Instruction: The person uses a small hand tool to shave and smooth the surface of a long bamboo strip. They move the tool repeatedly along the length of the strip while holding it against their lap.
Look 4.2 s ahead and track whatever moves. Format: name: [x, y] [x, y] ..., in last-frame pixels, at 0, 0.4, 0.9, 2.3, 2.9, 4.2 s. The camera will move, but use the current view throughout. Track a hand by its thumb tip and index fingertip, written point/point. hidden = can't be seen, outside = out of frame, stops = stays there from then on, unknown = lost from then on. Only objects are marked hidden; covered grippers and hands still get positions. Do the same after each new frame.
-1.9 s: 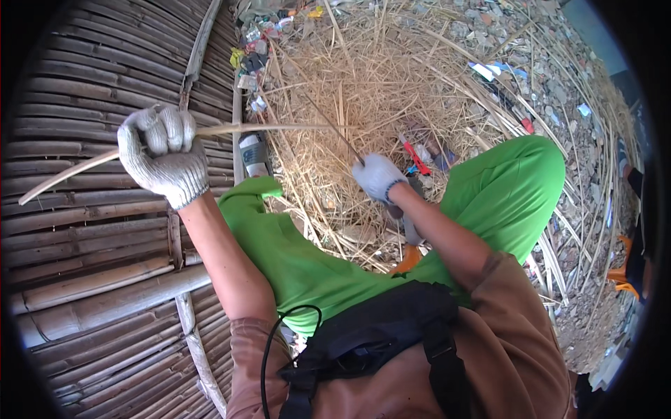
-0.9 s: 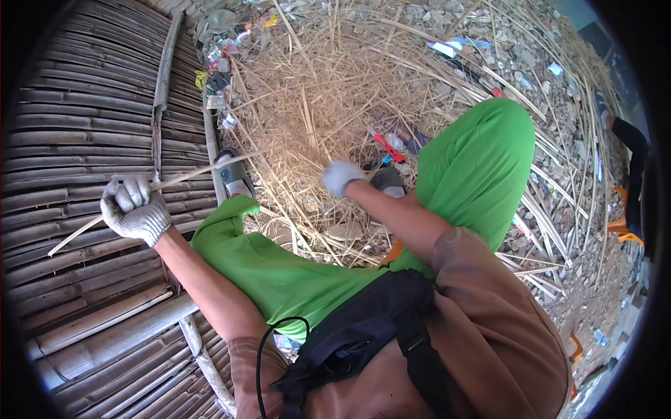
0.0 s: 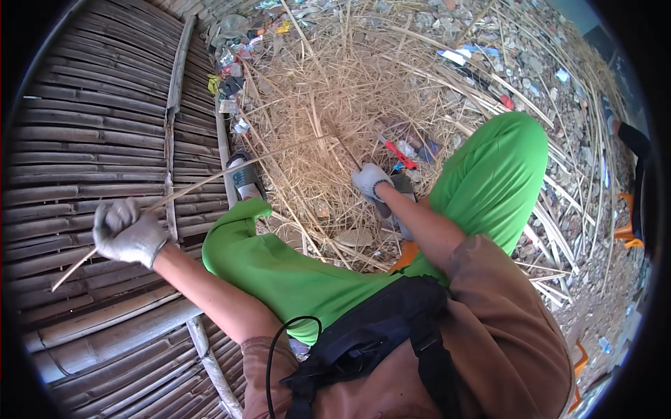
long thin bamboo strip: [173, 196] [157, 198] [162, 194] [177, 187] [182, 196] [173, 197]
long-bladed knife: [349, 154] [335, 135] [336, 128] [304, 178] [326, 181] [190, 201]
left hand: [99, 217]/[103, 215] [78, 219]/[90, 228] [91, 208]/[98, 200] [84, 231]/[113, 207] [90, 237]/[117, 221] [91, 237]/[122, 210]
right hand: [352, 177]/[361, 183] [341, 162]/[347, 172] [342, 155]/[350, 165] [305, 191]/[317, 204] [326, 191]/[332, 195] [234, 221]/[250, 223]

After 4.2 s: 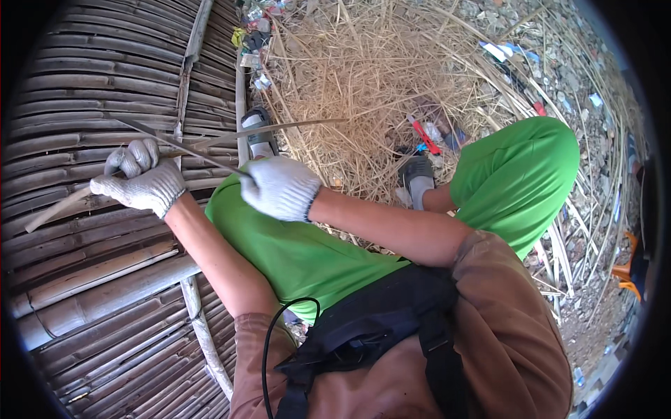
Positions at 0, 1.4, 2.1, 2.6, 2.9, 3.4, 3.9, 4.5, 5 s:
long thin bamboo strip: [180, 151] [180, 160] [187, 152] [184, 159] [179, 157] [176, 157] [189, 154] [191, 138] [185, 146]
long-bladed knife: [199, 156] [329, 147] [282, 149] [296, 147] [358, 137] [358, 142] [353, 144] [342, 147] [253, 138]
left hand: [86, 193]/[123, 163] [93, 214]/[114, 175] [106, 173]/[119, 165] [111, 178]/[117, 159] [112, 169]/[119, 149] [115, 163]/[124, 152] [115, 169]/[125, 153] [130, 122]/[142, 125] [124, 141]/[137, 134]
right hand: [245, 181]/[261, 185] [328, 157]/[339, 164] [304, 166]/[313, 170] [309, 166]/[320, 171] [370, 163]/[375, 167] [359, 178]/[365, 177] [355, 174]/[360, 176] [342, 177]/[352, 184] [296, 166]/[307, 167]

